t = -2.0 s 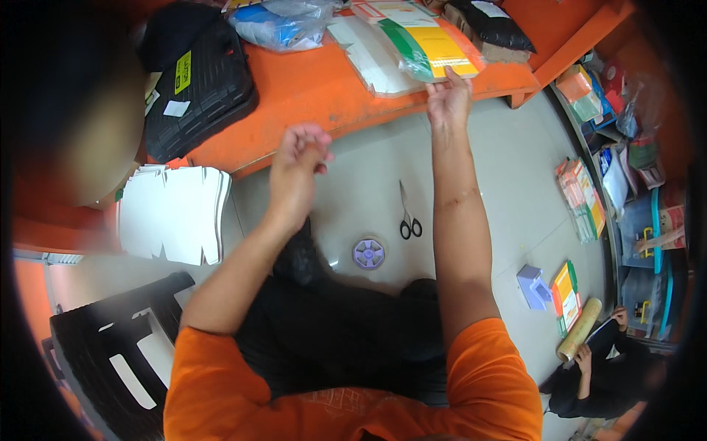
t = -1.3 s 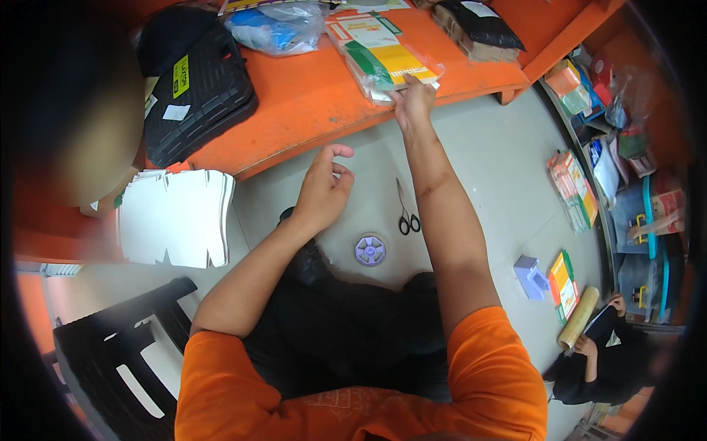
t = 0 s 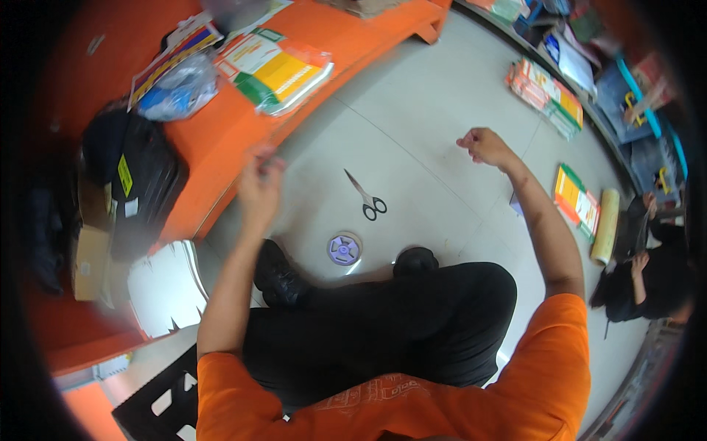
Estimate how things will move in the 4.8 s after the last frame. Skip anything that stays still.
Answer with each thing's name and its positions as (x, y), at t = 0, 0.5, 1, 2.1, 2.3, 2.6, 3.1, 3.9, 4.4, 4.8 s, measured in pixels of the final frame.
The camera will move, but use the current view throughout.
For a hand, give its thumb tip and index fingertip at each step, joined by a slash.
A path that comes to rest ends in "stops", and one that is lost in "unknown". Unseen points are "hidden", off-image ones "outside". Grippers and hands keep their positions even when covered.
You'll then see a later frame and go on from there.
plastic-wrapped pack of printed flat cartons: (274, 72) (259, 74) (270, 73) stops
plastic-wrapped pack of printed flat cartons: (549, 93) (549, 93) (549, 93) (546, 91) (545, 86) (557, 68) (470, 95) (276, 59) (281, 4) (264, 54)
left hand: (279, 163)/(271, 152) (230, 98)/(229, 107) (231, 98)/(231, 99) (236, 101)/(232, 85) (244, 106)/(241, 90) (288, 92)/(281, 74) (450, 98)/(429, 90) (309, 209)/(305, 195) (289, 197)/(285, 184) (302, 198)/(293, 183)
right hand: (459, 138)/(466, 148) (290, 58)/(298, 59) (414, 41)/(413, 40) (585, 107)/(580, 109) (584, 109)/(580, 110) (591, 81)/(593, 82) (547, 145)/(543, 130) (299, 64)/(305, 52) (290, 27)/(287, 4) (301, 70)/(272, 69)

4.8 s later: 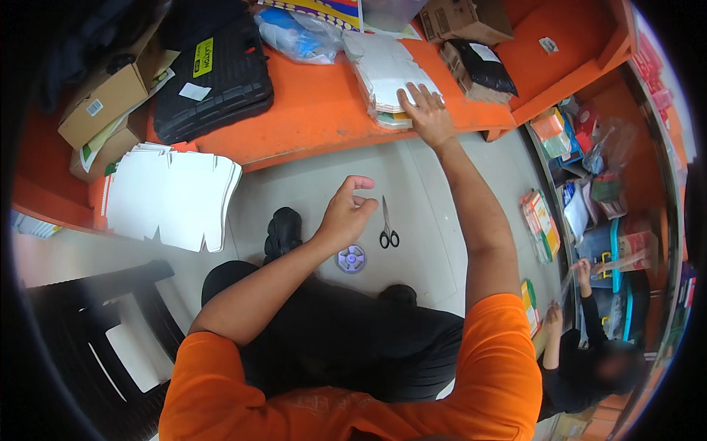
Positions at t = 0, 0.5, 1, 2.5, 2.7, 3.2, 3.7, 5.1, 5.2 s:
plastic-wrapped pack of printed flat cartons: (389, 68) (387, 72) (388, 75) (388, 78) (389, 77) (392, 66) (419, 42) (392, 80) (381, 76)
left hand: (373, 202)/(369, 186) (378, 210)/(373, 193) (382, 219)/(376, 198) (385, 228)/(377, 206) (385, 229)/(377, 205) (386, 233)/(378, 208) (386, 234)/(379, 209) (371, 236)/(365, 210) (355, 228)/(352, 203)
right hand: (416, 107)/(402, 90) (418, 107)/(404, 89) (417, 114)/(402, 94) (418, 109)/(405, 95) (421, 110)/(406, 95) (427, 96)/(419, 80) (449, 67)/(446, 54) (415, 132)/(414, 120) (429, 143)/(430, 131)

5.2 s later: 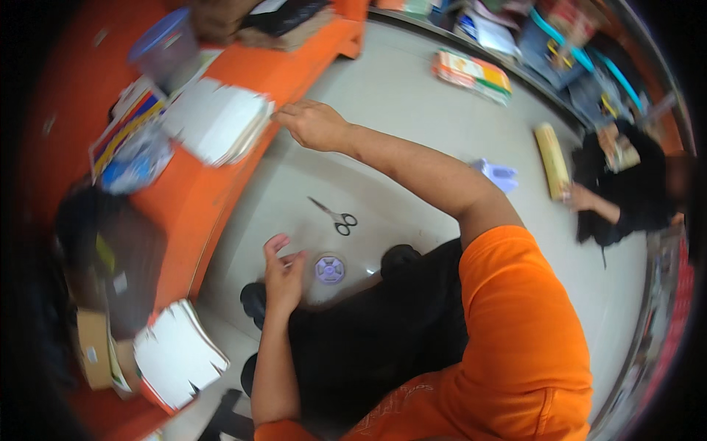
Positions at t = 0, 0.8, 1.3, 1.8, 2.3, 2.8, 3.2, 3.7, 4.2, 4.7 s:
plastic-wrapped pack of printed flat cartons: (473, 73) (476, 84) (473, 81) (478, 79) (476, 30) (322, 110) (212, 101) (229, 105) (211, 115) (211, 115)
left hand: (303, 253)/(284, 235) (278, 213)/(280, 199) (306, 167)/(308, 150) (299, 177)/(300, 159) (342, 97)/(343, 108) (282, 132)/(295, 115) (191, 115)/(195, 107) (225, 103)/(222, 110) (178, 388)/(184, 397) (190, 373)/(190, 379)
right hand: (295, 124)/(286, 114) (508, 88)/(510, 96) (511, 76)/(508, 81) (519, 78)/(515, 86) (501, 29)/(506, 21) (448, 158)/(446, 133) (482, 228)/(484, 219) (483, 223)/(484, 223) (240, 308)/(246, 288) (185, 329)/(188, 307)

